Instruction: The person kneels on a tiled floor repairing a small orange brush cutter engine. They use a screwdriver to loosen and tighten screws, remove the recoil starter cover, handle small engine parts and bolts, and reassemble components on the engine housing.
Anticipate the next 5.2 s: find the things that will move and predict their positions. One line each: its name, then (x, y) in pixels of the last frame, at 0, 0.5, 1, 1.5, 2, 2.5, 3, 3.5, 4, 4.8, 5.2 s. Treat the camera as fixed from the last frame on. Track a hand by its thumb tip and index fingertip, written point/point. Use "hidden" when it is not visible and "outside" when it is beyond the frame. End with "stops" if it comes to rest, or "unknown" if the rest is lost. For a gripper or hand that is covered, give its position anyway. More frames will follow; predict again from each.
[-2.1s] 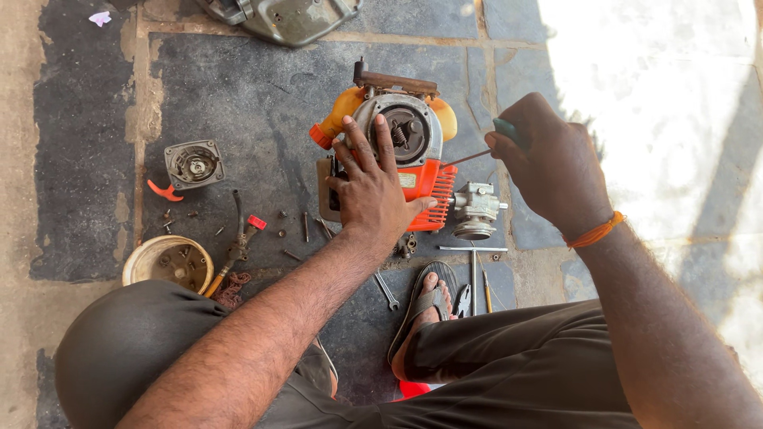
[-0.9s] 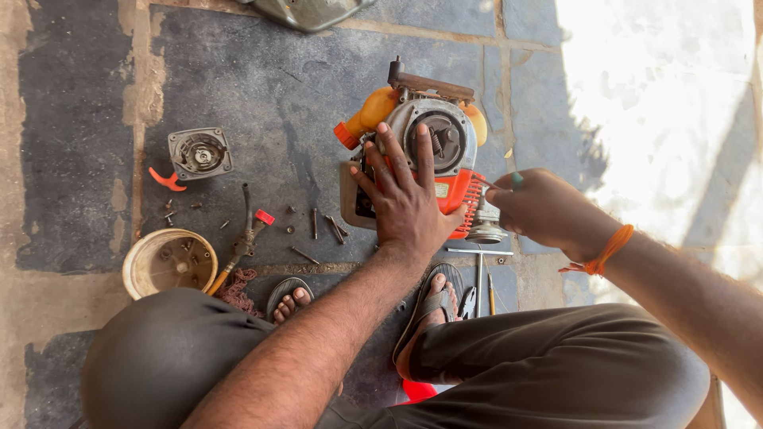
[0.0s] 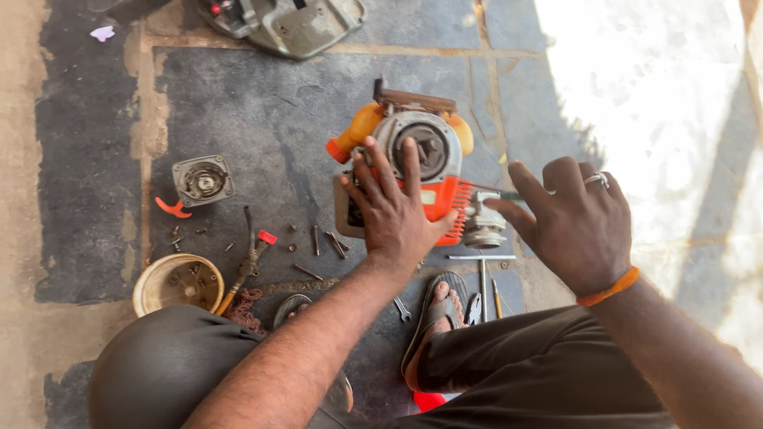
green T-handle screwdriver: (498, 193) (499, 180) (510, 178) (511, 182) (497, 179) (510, 181) (498, 184) (497, 183) (495, 188) (504, 174) (511, 199)
right hand: (484, 208)/(513, 167) (499, 183)/(517, 176) (516, 175)/(526, 155) (526, 196)/(548, 187) (508, 208)/(500, 175) (521, 159)/(511, 166) (516, 185)/(513, 186) (495, 187)/(482, 185) (501, 203)/(495, 206) (507, 143)/(549, 125) (512, 180)/(527, 160)

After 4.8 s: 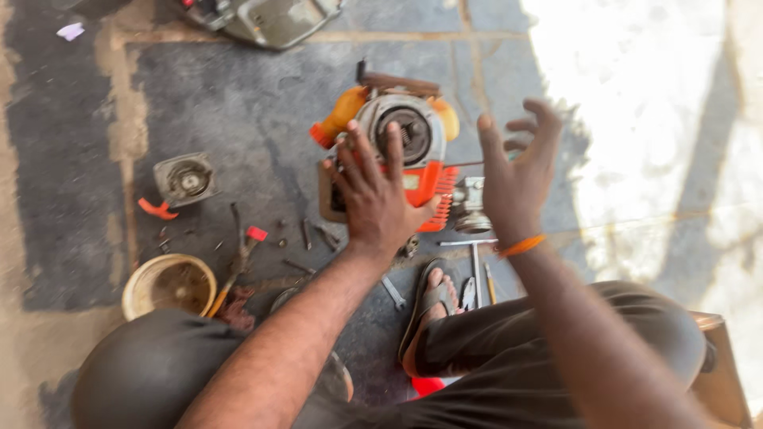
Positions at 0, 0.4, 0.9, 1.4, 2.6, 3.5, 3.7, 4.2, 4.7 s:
green T-handle screwdriver: (489, 158) (497, 183) (486, 163) (482, 165) (470, 132) (468, 155) (484, 163) (481, 162) (465, 167)
right hand: (490, 127)/(531, 107) (496, 164)/(511, 143) (471, 168)/(463, 132) (485, 141)/(502, 152) (458, 121)/(474, 128) (441, 145)/(469, 136) (492, 135)/(519, 117) (477, 165)/(470, 123) (439, 165)/(470, 177)

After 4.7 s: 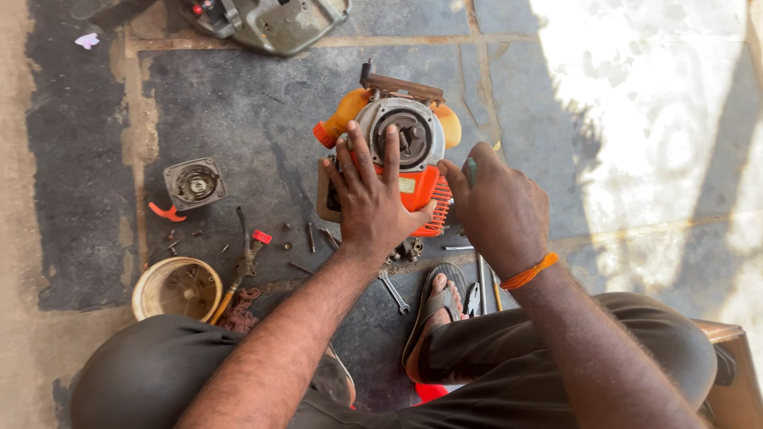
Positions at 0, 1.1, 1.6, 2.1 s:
green T-handle screwdriver: (467, 172) (458, 178) (447, 186) (449, 186)
left hand: (433, 207)/(390, 125) (437, 178)/(440, 157) (437, 185)/(429, 166) (424, 184)/(417, 179)
right hand: (442, 170)/(473, 182) (438, 191)/(453, 167) (433, 205)/(443, 171) (440, 207)/(440, 168)

